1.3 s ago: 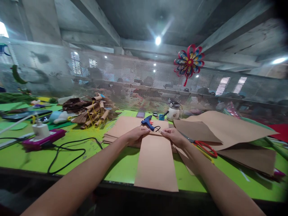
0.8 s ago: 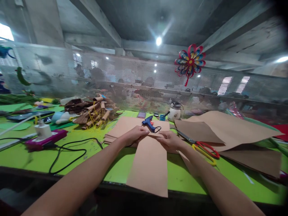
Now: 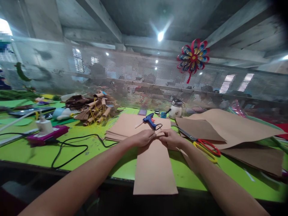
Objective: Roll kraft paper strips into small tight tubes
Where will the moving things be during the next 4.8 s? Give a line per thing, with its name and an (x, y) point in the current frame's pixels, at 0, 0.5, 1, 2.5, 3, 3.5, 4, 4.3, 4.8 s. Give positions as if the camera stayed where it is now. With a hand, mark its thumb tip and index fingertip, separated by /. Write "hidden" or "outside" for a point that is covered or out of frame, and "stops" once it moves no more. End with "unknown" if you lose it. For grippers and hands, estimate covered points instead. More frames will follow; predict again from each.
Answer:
kraft paper strip: (154, 164) (157, 167) (163, 169) (164, 167) (165, 166) (165, 166) (164, 165) (166, 164) (170, 164)
right hand: (159, 140)/(158, 139) (161, 141)/(162, 141) (163, 141)/(159, 141) (161, 132)/(160, 135) (161, 132)/(160, 134) (160, 134)/(159, 135) (161, 133)/(159, 134) (162, 131)/(161, 134) (161, 133)/(162, 135)

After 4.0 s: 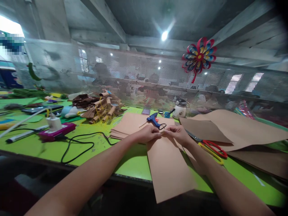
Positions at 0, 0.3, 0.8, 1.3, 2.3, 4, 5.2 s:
kraft paper strip: (168, 164) (170, 164) (175, 163) (180, 163) (168, 155) (163, 161) (163, 164)
left hand: (162, 135)/(158, 139) (162, 136)/(157, 139) (164, 138)/(159, 142) (164, 136)/(159, 140) (158, 130)/(153, 136) (163, 125)/(163, 131) (161, 138)/(158, 140)
right hand: (166, 132)/(164, 133) (166, 131)/(166, 134) (166, 132)/(166, 134) (170, 130)/(168, 132) (171, 128)/(173, 132) (170, 131)/(168, 133) (164, 137)/(162, 137)

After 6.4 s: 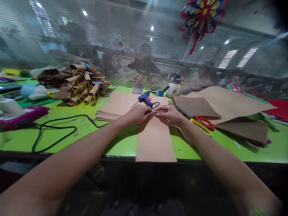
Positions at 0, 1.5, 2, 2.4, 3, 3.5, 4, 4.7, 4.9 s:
kraft paper strip: (154, 136) (158, 139) (158, 141) (158, 140) (157, 140) (158, 141) (153, 136) (150, 134) (151, 133)
left hand: (153, 114)/(152, 115) (153, 116)/(154, 121) (154, 117)/(153, 121) (153, 118)/(151, 122) (154, 120)/(151, 123) (154, 119)/(150, 123) (150, 115)/(151, 117) (146, 115)/(150, 113) (147, 114)/(151, 113)
right hand: (157, 116)/(155, 112) (162, 118)/(154, 110) (156, 114)/(153, 114) (156, 116)/(154, 114) (157, 118)/(154, 118) (157, 118)/(156, 119) (158, 115)/(157, 118) (158, 114)/(157, 115) (157, 114)/(156, 115)

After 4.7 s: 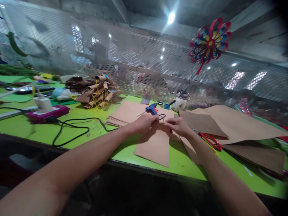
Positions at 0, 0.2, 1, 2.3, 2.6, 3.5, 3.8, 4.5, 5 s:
kraft paper strip: (155, 144) (156, 144) (157, 146) (161, 147) (159, 149) (159, 144) (157, 143) (159, 145) (159, 140)
left hand: (153, 125)/(157, 124) (153, 124)/(158, 124) (158, 123)/(156, 124) (159, 125)/(153, 128) (160, 125)/(154, 129) (156, 121)/(152, 127) (154, 120)/(154, 124) (157, 121)/(150, 129) (158, 121)/(155, 128)

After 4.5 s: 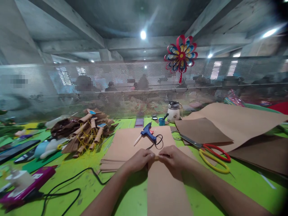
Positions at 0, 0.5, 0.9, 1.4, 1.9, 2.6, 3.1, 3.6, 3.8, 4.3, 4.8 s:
kraft paper strip: (166, 187) (163, 182) (165, 184) (169, 191) (165, 185) (168, 181) (165, 182) (164, 189) (161, 187) (162, 191) (162, 193)
left hand: (155, 155)/(150, 166) (156, 155)/(155, 163) (155, 158)/(153, 165) (157, 161)/(156, 166) (155, 157)/(152, 164) (157, 156)/(155, 164) unknown
right hand: (160, 158)/(162, 162) (161, 156)/(162, 160) (161, 159)/(165, 165) (162, 162)/(162, 165) (164, 157)/(166, 161) (171, 159)/(161, 148) (166, 155)/(164, 158) (162, 163)/(162, 164) (164, 161)/(160, 158) (162, 159)/(158, 157) (164, 163)/(158, 158)

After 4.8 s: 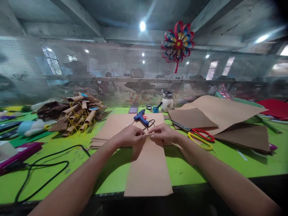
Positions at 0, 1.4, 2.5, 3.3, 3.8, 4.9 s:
kraft paper strip: (149, 164) (153, 163) (155, 161) (155, 154) (154, 153) (152, 157)
left hand: (146, 137)/(143, 141) (145, 139)/(146, 139) (145, 140)/(144, 141) (149, 135)/(151, 136) (149, 133)/(150, 133) (148, 136)/(147, 138)
right hand: (152, 138)/(147, 136) (151, 138)/(143, 136) (157, 134)/(148, 133) (154, 133)/(153, 134) (154, 132)/(152, 132) (151, 135)/(150, 137)

